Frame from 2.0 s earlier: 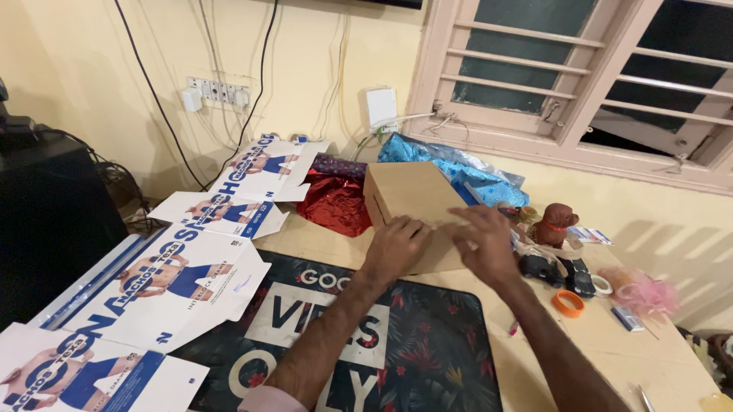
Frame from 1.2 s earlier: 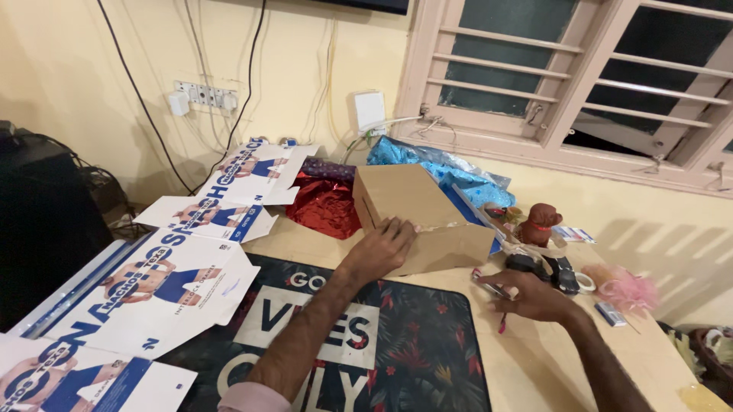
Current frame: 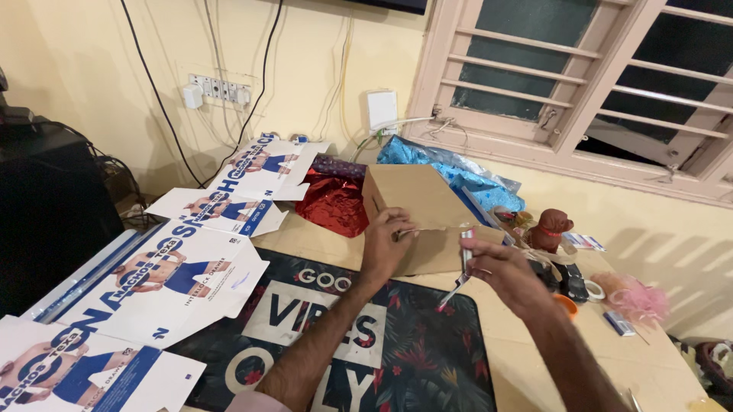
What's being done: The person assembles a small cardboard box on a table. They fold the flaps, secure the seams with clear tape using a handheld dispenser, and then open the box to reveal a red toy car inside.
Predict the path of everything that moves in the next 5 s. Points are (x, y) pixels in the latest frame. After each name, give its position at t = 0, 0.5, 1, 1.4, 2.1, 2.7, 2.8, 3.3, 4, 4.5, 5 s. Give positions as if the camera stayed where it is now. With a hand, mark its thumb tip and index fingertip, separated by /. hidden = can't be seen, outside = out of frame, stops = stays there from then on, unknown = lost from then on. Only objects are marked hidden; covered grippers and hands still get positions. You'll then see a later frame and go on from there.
pink and silver stapler: (464, 272) (462, 245) (439, 236) (429, 234) (414, 227) (412, 227) (411, 227) (408, 226) (449, 226) (441, 231) (415, 242)
left hand: (415, 234)/(414, 227) (417, 237)/(414, 226) (411, 237)/(406, 218) (405, 236)/(403, 225) (406, 233)/(406, 221) (405, 236)/(406, 228) (403, 236)/(406, 228) (401, 237)/(403, 227) (402, 236)/(400, 229) stops
right hand: (475, 263)/(464, 244) (442, 262)/(456, 223) (431, 249)/(430, 225) (430, 249)/(422, 226) (422, 237)/(411, 213) (421, 234)/(411, 216) (423, 233)/(410, 216) (428, 234)/(409, 219) (454, 216)/(452, 225) (449, 221)/(444, 233) (428, 241)/(421, 241)

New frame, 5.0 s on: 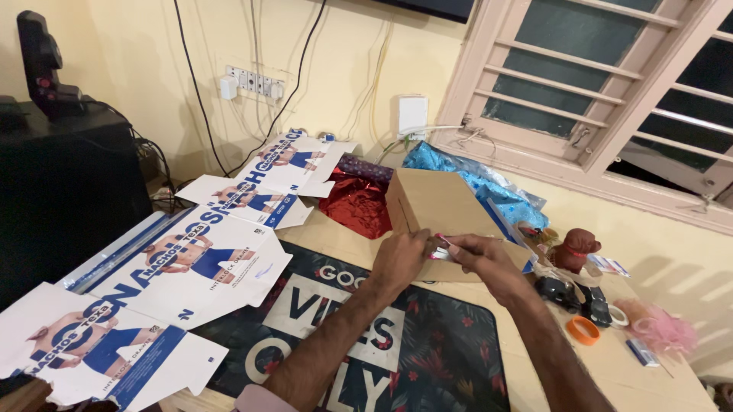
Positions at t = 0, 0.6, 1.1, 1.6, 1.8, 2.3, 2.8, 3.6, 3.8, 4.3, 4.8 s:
pink and silver stapler: (443, 248) (475, 275) (460, 287) (464, 261) (448, 253) (449, 240) (444, 239) stops
left hand: (431, 245)/(425, 240) (429, 245)/(425, 238) (429, 245)/(423, 238) (426, 245)/(424, 236) (424, 245)/(424, 237) (422, 249)/(425, 230) (419, 248)/(425, 227) (418, 250)/(425, 235) (417, 250)/(424, 234) (425, 248)/(427, 229) (430, 243)/(434, 233)
right hand: (452, 249)/(444, 248) (450, 251)/(453, 248) (461, 276)/(455, 268) (463, 251)/(462, 236) (447, 269)/(445, 227) (447, 249)/(445, 219) (443, 248)/(444, 229) (439, 250)/(440, 234) stops

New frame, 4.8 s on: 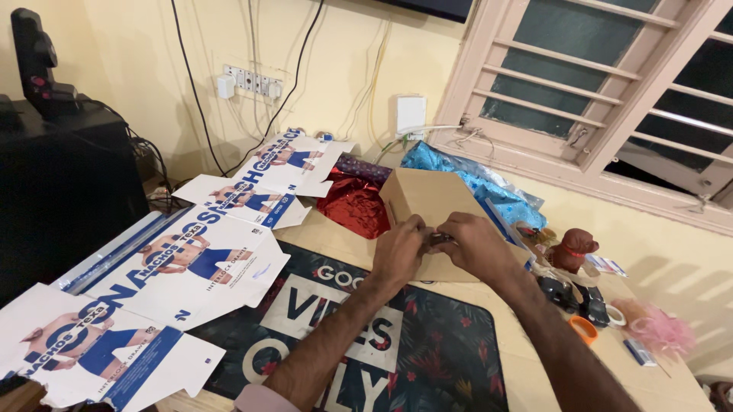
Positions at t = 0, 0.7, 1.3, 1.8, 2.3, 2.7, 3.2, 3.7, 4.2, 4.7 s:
brown cardboard box: (439, 220) (439, 221) (443, 222) (449, 223) (460, 226) stops
pink and silver stapler: (439, 239) (438, 240) (494, 292) (510, 318) (486, 282) (481, 263) (471, 281) (456, 286) (467, 300) (450, 327)
left hand: (428, 242)/(433, 232) (422, 240)/(430, 230) (432, 237)/(430, 234) (426, 258)/(414, 245) (424, 259)/(432, 231) (434, 262)/(452, 235) (436, 263)/(452, 233) (431, 261)/(452, 233) (435, 264)/(451, 232) (437, 264)/(452, 233)
right hand: (438, 248)/(439, 237) (435, 245)/(439, 234) (487, 297)/(492, 286) (507, 322)/(510, 311) (490, 293)/(485, 280) (490, 266)/(482, 266) (466, 289)/(469, 276) (449, 291)/(454, 263) (450, 290)/(470, 293) (444, 336)/(445, 311)

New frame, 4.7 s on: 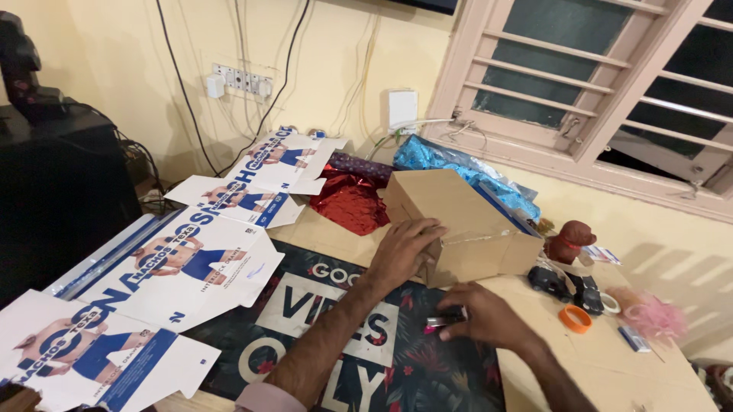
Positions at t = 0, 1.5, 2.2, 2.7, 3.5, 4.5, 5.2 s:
pink and silver stapler: (444, 323) (434, 278) (435, 274) (435, 277) (462, 317) (452, 274) (447, 270)
left hand: (430, 260)/(444, 229) (423, 262)/(448, 233) (423, 256)/(447, 232) (426, 256)/(447, 233) (424, 258)/(452, 228) (431, 267)/(433, 254) (431, 252)/(457, 236)
right hand: (439, 332)/(440, 307) (432, 283)/(442, 279) (428, 273)/(446, 280) (430, 275)/(444, 289) (438, 302)/(446, 307) (444, 276)/(456, 271) (435, 267)/(450, 264)

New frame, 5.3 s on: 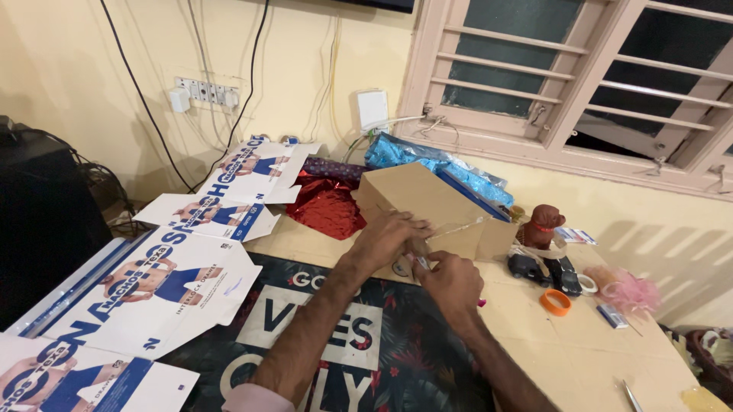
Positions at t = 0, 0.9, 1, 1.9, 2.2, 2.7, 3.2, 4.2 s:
brown cardboard box: (426, 219) (427, 222) (426, 222) (419, 216) (419, 215) (413, 215) (415, 220) (412, 213)
pink and silver stapler: (425, 264) (424, 271) (428, 286) (479, 281) (485, 266) (474, 269) (477, 240) (461, 233)
left hand: (409, 245)/(432, 229) (413, 244)/(431, 233) (410, 254)/(429, 232) (402, 265)/(401, 265) (376, 247)/(374, 244) (429, 233)/(430, 229) (439, 236)/(443, 234) (437, 234)/(435, 227)
right hand: (413, 261)/(429, 256) (415, 272)/(430, 267) (418, 287)/(431, 284) (465, 258)/(462, 266) (485, 236)/(475, 247) (470, 246)/(467, 231) (462, 239)/(460, 220) (456, 235)/(447, 222)

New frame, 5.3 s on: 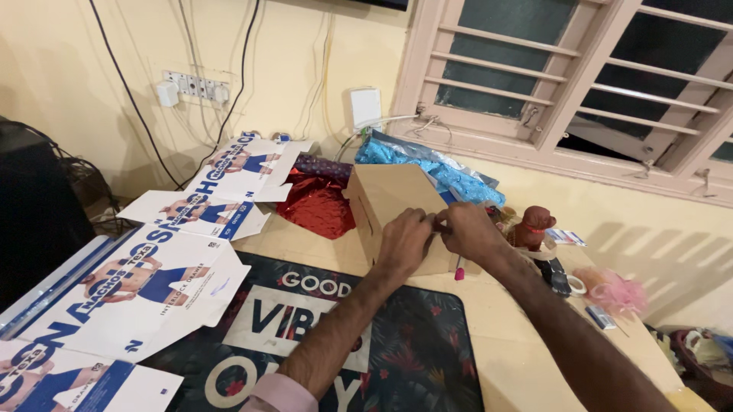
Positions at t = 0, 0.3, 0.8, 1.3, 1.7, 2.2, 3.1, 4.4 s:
pink and silver stapler: (450, 233) (451, 234) (460, 235) (464, 222) (458, 230) (495, 239) (511, 273) (502, 269)
left hand: (431, 230)/(430, 222) (432, 228)/(430, 224) (424, 246)/(436, 226) (439, 239)/(433, 231) (430, 239)/(431, 236) (450, 249)/(450, 245) stops
right hand: (447, 235)/(438, 225) (447, 234)/(437, 226) (454, 234)/(441, 223) (453, 229)/(448, 213) (451, 236)/(447, 220) (474, 219)/(465, 210) (465, 254)/(461, 245) (461, 245)/(454, 237)

